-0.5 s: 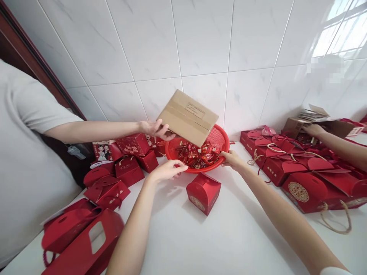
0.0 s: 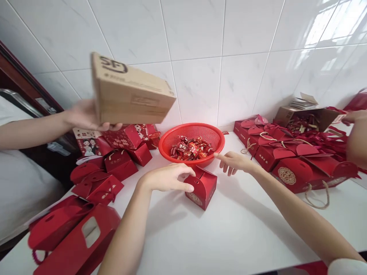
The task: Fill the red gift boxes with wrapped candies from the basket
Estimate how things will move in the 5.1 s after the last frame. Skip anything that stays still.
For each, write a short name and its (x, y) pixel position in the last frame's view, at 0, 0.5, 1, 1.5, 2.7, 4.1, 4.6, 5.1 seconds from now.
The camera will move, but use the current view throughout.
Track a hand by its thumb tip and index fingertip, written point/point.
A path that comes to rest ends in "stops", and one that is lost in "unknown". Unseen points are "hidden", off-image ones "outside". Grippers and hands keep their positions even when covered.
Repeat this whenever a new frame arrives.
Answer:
small red gift box with gold emblem: (201, 187) (202, 191) (211, 190) (218, 183) (242, 117) (247, 117) stops
red gift box with window: (81, 243) (81, 243) (81, 243) (81, 243) (81, 243) (95, 248) (205, 197) (206, 199)
left hand: (194, 188)/(195, 178) (202, 187)/(197, 178) (213, 185)/(203, 179) (217, 176)/(213, 178) (236, 204)/(233, 204) (118, 246)/(128, 195) (182, 202)/(182, 176) (197, 177)/(195, 177)
right hand: (212, 155)/(218, 167) (203, 189)/(200, 178) (212, 193)/(207, 171) (215, 185)/(213, 171) (232, 113)/(247, 107) (222, 184)/(218, 176) (221, 186)/(217, 178) (218, 192)/(214, 184)

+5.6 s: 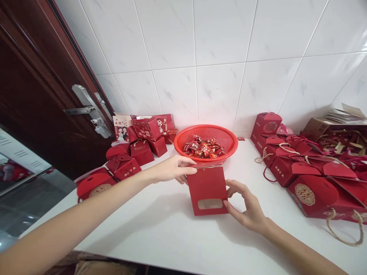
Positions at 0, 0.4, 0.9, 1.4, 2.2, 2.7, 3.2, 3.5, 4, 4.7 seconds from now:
red gift box with window: (208, 190) (213, 184) (214, 192) (210, 192) (202, 180) (205, 180) stops
left hand: (201, 171)/(201, 172) (214, 159)/(209, 170) (209, 169)/(207, 170) (207, 172)/(207, 177) (198, 158)/(196, 166) (199, 162)/(199, 161) (205, 170)/(206, 168) (198, 143)/(200, 149) (196, 164)/(201, 147) (201, 164)/(202, 154)
right hand: (228, 198)/(227, 181) (236, 181)/(235, 170) (226, 163)/(229, 174) (222, 173)/(224, 174) (208, 158)/(212, 163) (209, 165)/(212, 169) (212, 133)/(213, 137) (206, 158)/(208, 153) (213, 158)/(212, 154) (211, 162)/(212, 156)

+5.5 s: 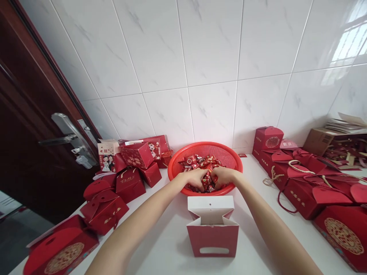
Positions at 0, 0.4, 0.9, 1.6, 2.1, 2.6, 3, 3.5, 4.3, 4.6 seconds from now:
handful of wrapped candies: (209, 180) (209, 166) (209, 163) (220, 156) stops
left hand: (203, 193)/(208, 181) (205, 173)/(207, 169) (204, 162)/(204, 158) (196, 160)/(198, 158) (200, 167)/(205, 165) (209, 186)/(218, 170) (205, 166)/(203, 165) (203, 148)/(204, 153) (216, 161)/(213, 158) (213, 162)/(213, 161)
right hand: (219, 189)/(217, 184) (214, 176)/(215, 173) (210, 168)/(215, 167) (218, 154)/(222, 155) (217, 153)/(219, 156) (217, 152)/(220, 156) (217, 152)/(219, 157) (217, 151)/(219, 155) (214, 157)/(218, 156) (215, 157)/(218, 155)

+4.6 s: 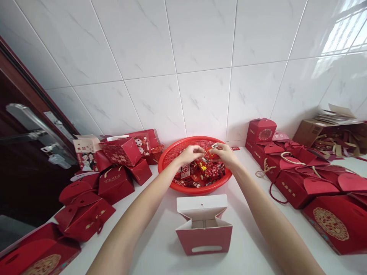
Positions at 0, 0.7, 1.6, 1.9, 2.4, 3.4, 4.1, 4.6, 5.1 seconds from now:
left hand: (205, 157)/(205, 156) (195, 182)/(194, 179) (196, 177)/(193, 170) (200, 163)/(200, 160) (206, 151)/(202, 150) (199, 168)/(210, 160) (200, 173)/(199, 172) (207, 179)/(206, 177) (210, 181)/(216, 175)

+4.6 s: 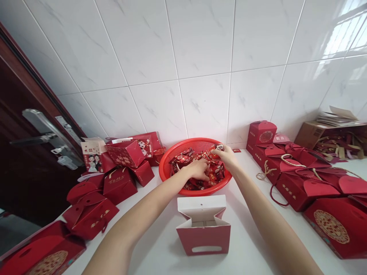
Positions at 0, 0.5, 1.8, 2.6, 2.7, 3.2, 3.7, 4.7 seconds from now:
left hand: (208, 180)/(206, 178) (211, 183)/(216, 176) (210, 182)/(212, 179) (206, 154)/(202, 162) (204, 159)/(204, 160) (212, 176)/(213, 177) (212, 179)/(220, 169) (213, 181)/(218, 172)

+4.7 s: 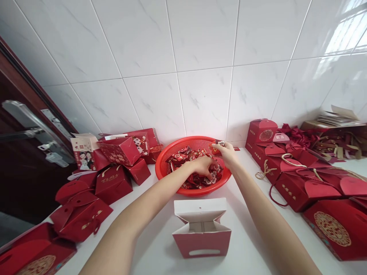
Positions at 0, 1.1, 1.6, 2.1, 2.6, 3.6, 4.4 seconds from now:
handful of wrapped candies: (220, 145) (221, 144) (222, 159) (236, 188) (210, 204) (213, 187) hidden
left hand: (211, 180)/(216, 171) (190, 143)/(192, 148) (172, 169)/(178, 168) (182, 207)/(186, 191) (188, 222)/(195, 219) (189, 229)/(198, 203) (190, 227)/(199, 200)
right hand: (210, 144)/(214, 146) (212, 141)/(215, 144) (210, 161)/(206, 159) (214, 190)/(213, 183) (200, 204)/(202, 208) (197, 193)/(209, 193) (195, 213)/(198, 214)

